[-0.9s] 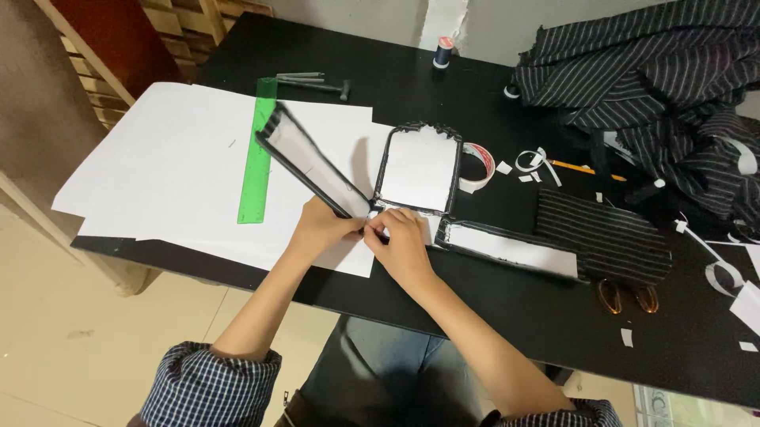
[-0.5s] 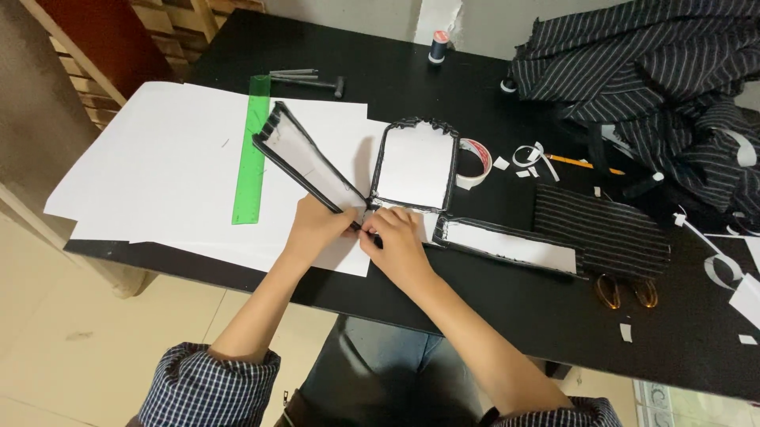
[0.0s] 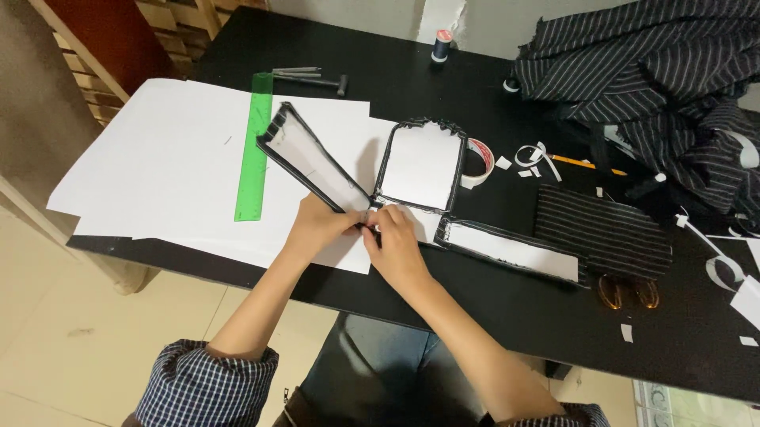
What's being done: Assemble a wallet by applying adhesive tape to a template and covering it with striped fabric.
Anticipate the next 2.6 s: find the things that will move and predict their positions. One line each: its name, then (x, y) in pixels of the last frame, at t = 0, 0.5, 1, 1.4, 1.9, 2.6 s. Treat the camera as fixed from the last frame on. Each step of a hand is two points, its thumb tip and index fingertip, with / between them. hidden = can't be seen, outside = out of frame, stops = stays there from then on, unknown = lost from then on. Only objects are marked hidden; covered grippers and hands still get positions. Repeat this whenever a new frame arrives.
left hand: (357, 215)/(345, 207) (354, 215)/(355, 215) (349, 236)/(339, 190) (366, 219)/(361, 213) (362, 217)/(358, 214) (353, 230)/(362, 223)

